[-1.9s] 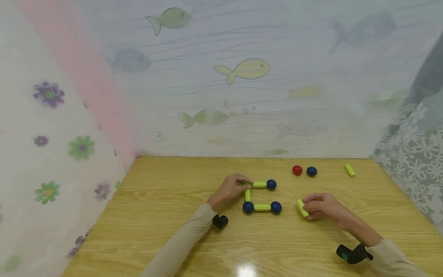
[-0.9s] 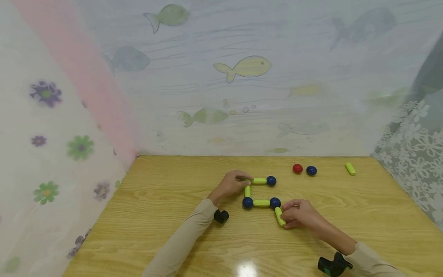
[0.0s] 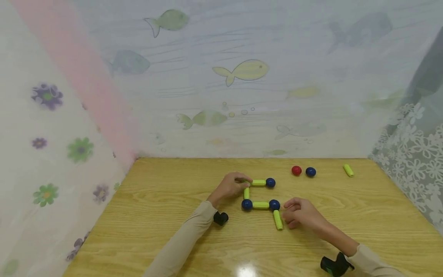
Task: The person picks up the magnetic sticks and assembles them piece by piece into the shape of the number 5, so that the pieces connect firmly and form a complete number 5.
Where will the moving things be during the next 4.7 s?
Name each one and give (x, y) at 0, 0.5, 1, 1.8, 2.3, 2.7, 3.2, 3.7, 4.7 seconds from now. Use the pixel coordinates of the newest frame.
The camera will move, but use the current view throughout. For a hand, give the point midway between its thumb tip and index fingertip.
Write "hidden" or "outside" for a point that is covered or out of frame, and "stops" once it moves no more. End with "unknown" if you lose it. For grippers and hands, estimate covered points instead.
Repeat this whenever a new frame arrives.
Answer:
dark blue magnetic ball: (311, 172) (311, 172) (311, 172) (310, 172) (312, 177) (310, 187) (305, 200) (298, 219) (282, 233)
right hand: (281, 210) (299, 190) (312, 173) (306, 170) (307, 174) (307, 184) (301, 197) (295, 215) (271, 229)

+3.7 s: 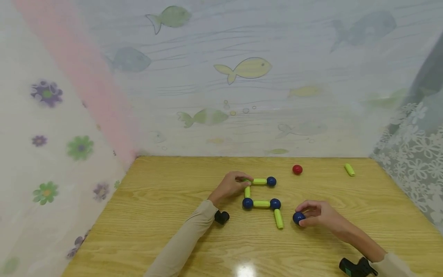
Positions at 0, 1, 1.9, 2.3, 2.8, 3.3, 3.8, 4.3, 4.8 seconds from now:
dark blue magnetic ball: (299, 219) (284, 232) stops
yellow-green magnetic stick: (350, 169) (350, 169) (350, 169) (350, 169) (350, 169) (350, 169) (350, 168) (336, 171) (327, 177)
right hand: (296, 215) (272, 228) (272, 228) (279, 221) (304, 194) (332, 175) (346, 168) (334, 171) (324, 178)

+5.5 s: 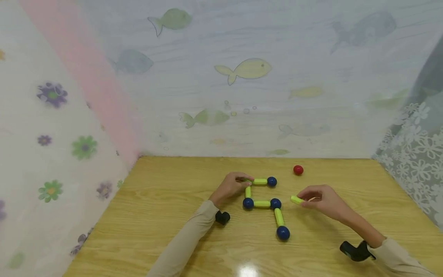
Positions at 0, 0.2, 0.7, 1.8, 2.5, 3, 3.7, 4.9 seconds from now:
yellow-green magnetic stick: (298, 201) (290, 207) (274, 222) (266, 233) stops
right hand: (296, 199) (289, 206) (271, 222) (262, 235) (261, 235) (262, 228) (293, 175) (290, 172)

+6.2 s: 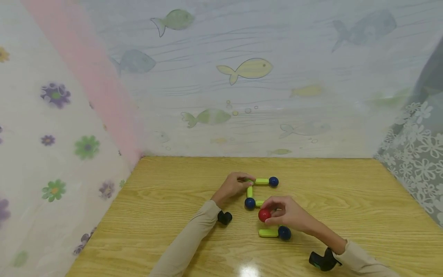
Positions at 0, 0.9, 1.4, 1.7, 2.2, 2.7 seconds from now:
red magnetic ball: (264, 215) (253, 232) stops
right hand: (260, 214) (249, 234) stops

